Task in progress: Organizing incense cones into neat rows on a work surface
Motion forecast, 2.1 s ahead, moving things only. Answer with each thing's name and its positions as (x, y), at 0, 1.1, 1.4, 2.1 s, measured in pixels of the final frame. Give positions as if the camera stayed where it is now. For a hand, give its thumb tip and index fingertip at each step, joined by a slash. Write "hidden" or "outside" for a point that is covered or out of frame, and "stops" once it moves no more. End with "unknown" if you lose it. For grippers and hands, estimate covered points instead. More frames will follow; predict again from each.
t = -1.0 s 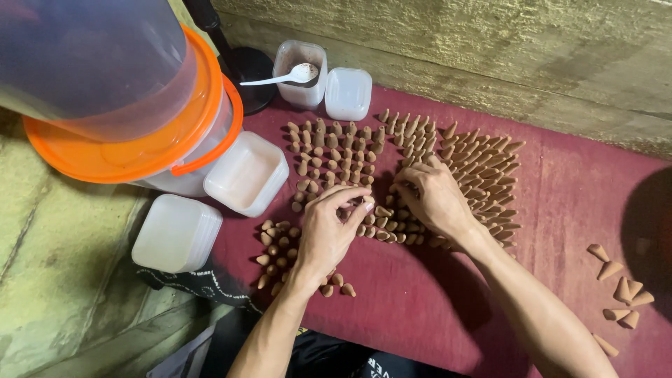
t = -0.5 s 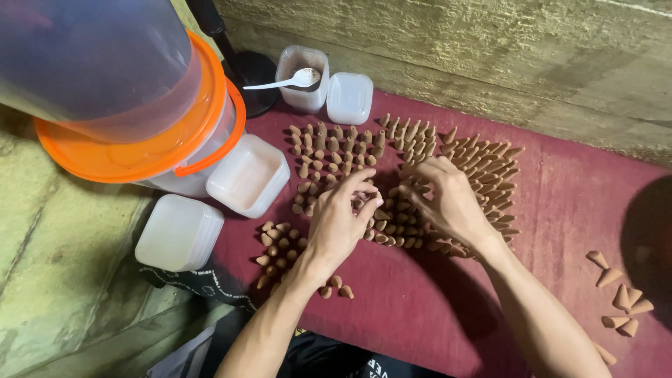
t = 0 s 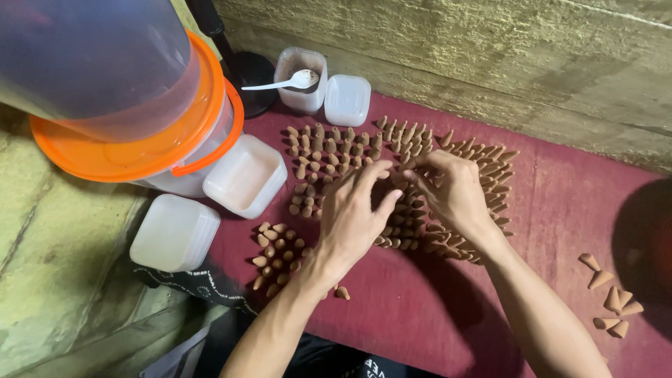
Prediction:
small brown incense cone: (400, 174) (400, 158) (398, 158) (424, 165)
left hand: (395, 194)/(391, 166) (357, 271)/(354, 266) (361, 276)/(359, 269) (475, 305)/(476, 302)
right hand: (404, 180)/(405, 171) (410, 154)/(402, 146) (404, 154)/(404, 146) (529, 293)/(534, 290)

